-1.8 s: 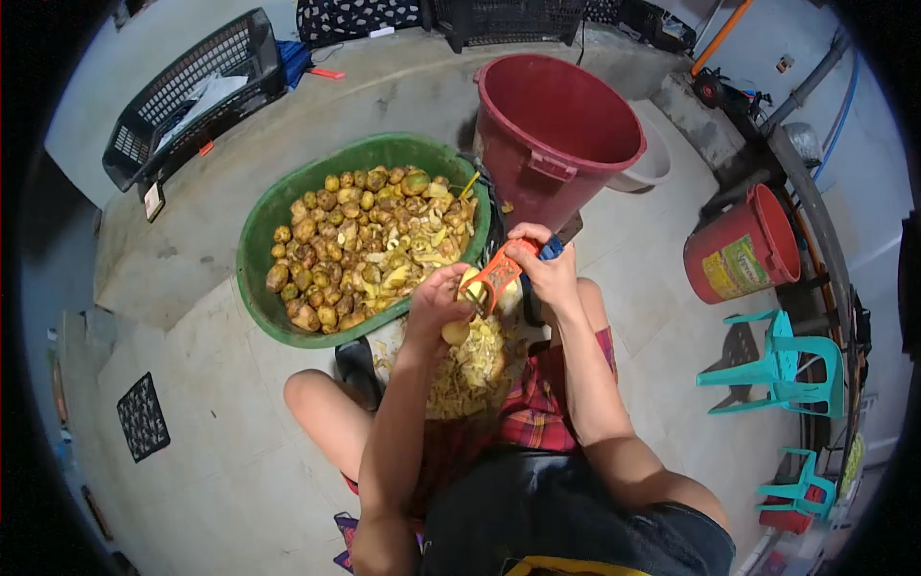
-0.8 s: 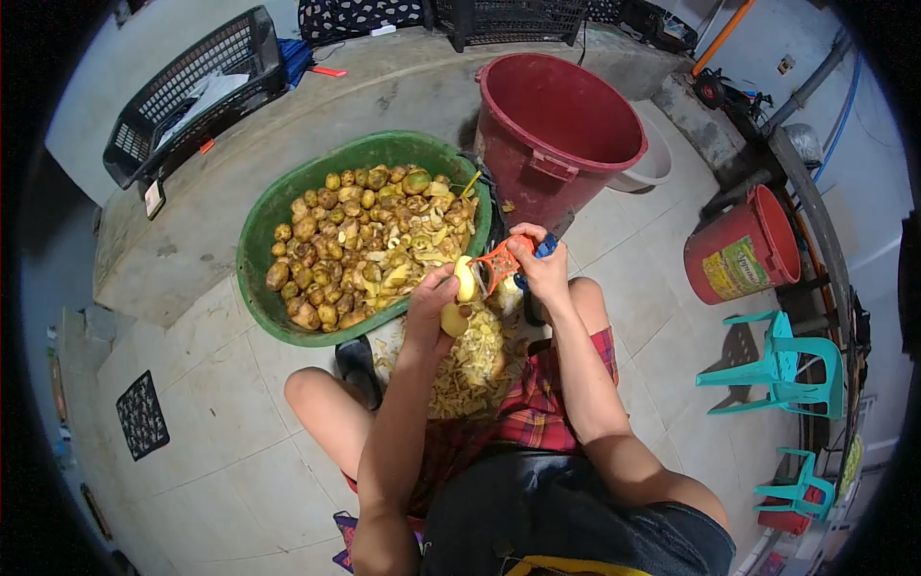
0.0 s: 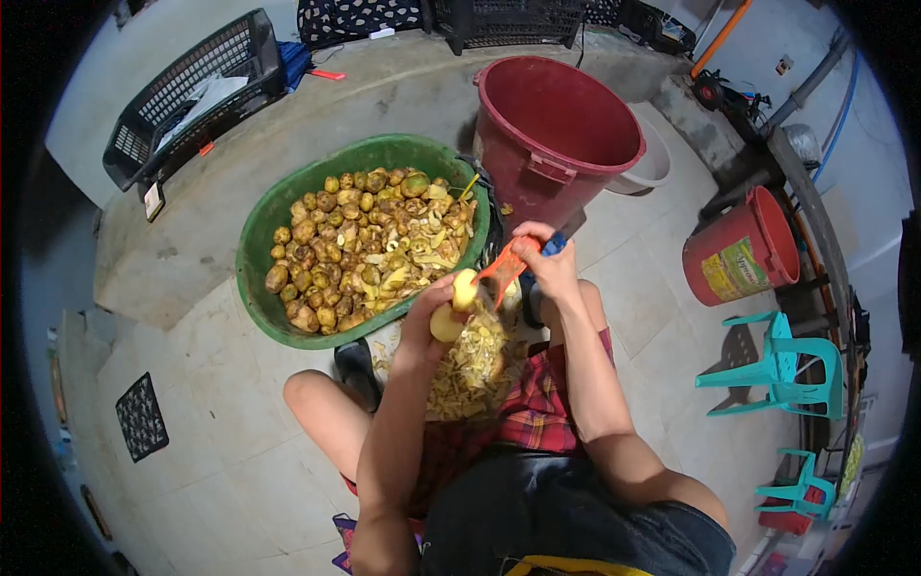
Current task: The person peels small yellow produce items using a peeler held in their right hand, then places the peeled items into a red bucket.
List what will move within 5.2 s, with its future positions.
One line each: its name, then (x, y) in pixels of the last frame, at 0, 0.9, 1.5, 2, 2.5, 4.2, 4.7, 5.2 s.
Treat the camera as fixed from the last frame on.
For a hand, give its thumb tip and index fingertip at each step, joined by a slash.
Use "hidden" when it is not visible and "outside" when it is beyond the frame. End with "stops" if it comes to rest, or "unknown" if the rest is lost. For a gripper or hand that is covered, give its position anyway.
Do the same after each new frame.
round peeled potato piece: (446, 324) (449, 324) (450, 328) (450, 330) (462, 338) stops
left hand: (454, 292)/(476, 279) (449, 281)/(467, 264) (455, 282)/(470, 269) (464, 291)/(476, 276) (484, 310)/(480, 288) (476, 298)/(464, 277) (462, 284)/(467, 276) (443, 271)/(457, 287)

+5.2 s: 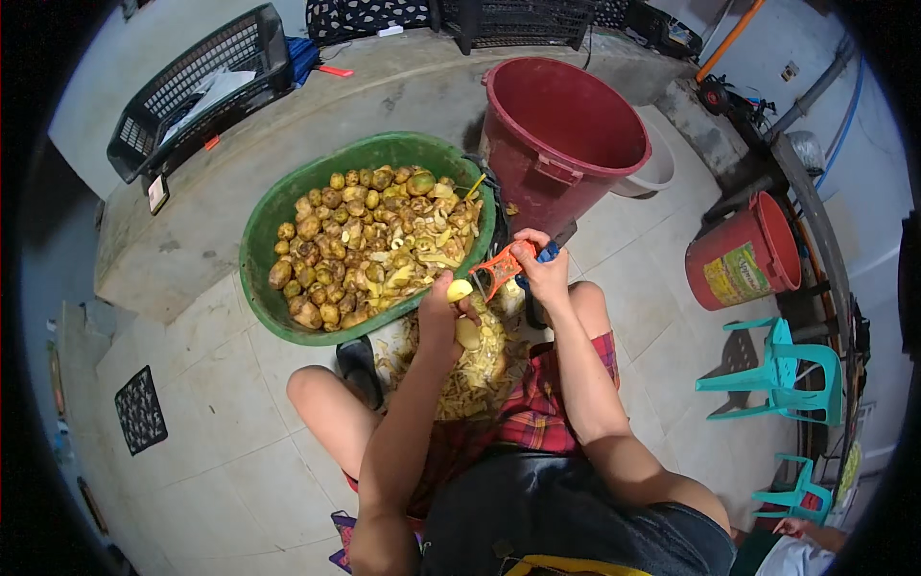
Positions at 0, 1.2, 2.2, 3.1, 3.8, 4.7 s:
orange vegetable peeler: (502, 268) (482, 293) (470, 301) (480, 297) (535, 263) (526, 276)
blue-handled knife: (554, 246) (491, 268) (474, 286) (492, 275) (558, 247) (546, 254)
oblong peeled potato piece: (459, 291) (448, 288) (442, 286) (441, 286) (472, 310) (485, 314)
left hand: (446, 270)/(460, 286) (433, 278)/(446, 283) (429, 276)/(442, 282) (431, 272)/(446, 290) (458, 306)/(475, 309) (475, 309)/(487, 311)
right hand: (512, 246)/(516, 238) (497, 279)/(491, 265) (482, 293)/(474, 275) (487, 282)/(490, 267) (556, 256)/(560, 235) (527, 257)/(549, 249)

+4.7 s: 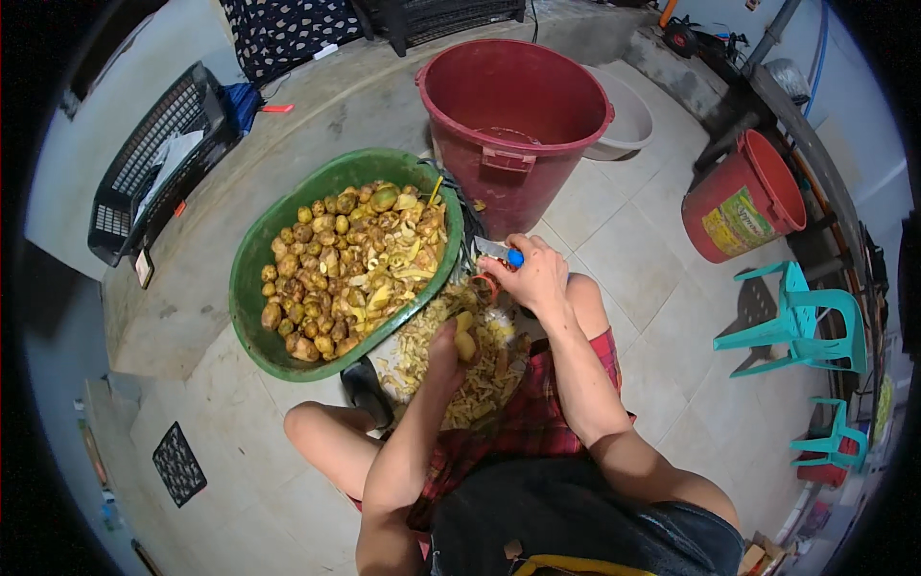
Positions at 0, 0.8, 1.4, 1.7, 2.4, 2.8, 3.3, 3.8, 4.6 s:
orange vegetable peeler: (489, 282) (488, 286) (481, 286) (483, 289) (482, 288) (482, 292) (489, 294) (489, 299) (492, 302)
right hand: (485, 264)/(511, 247) (480, 267)/(509, 251) (483, 263)/(504, 247) (487, 260)/(499, 251) (486, 257)/(495, 253) (484, 260)/(495, 258) (489, 253)/(503, 266) stops

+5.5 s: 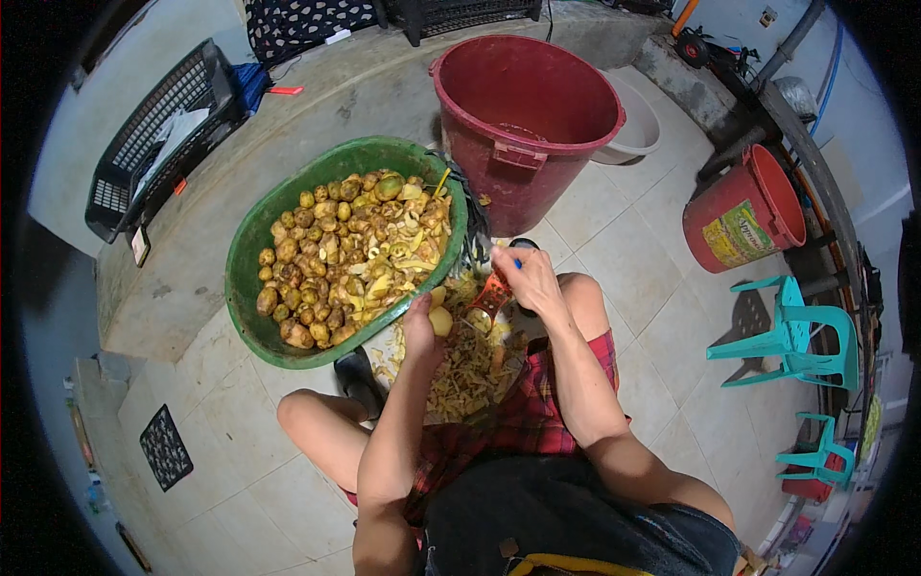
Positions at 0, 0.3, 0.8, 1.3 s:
orange vegetable peeler: (491, 297) (486, 300) (490, 288) (499, 274)
blue-handled knife: (514, 261) (504, 259) (511, 253) (533, 242)
left hand: (424, 293)/(436, 291) (424, 292)/(436, 291) (410, 286)/(428, 275) (446, 293)/(446, 275)
right hand: (494, 249)/(504, 269) (476, 270)/(507, 278) (489, 256)/(507, 265) (504, 236)/(510, 249)

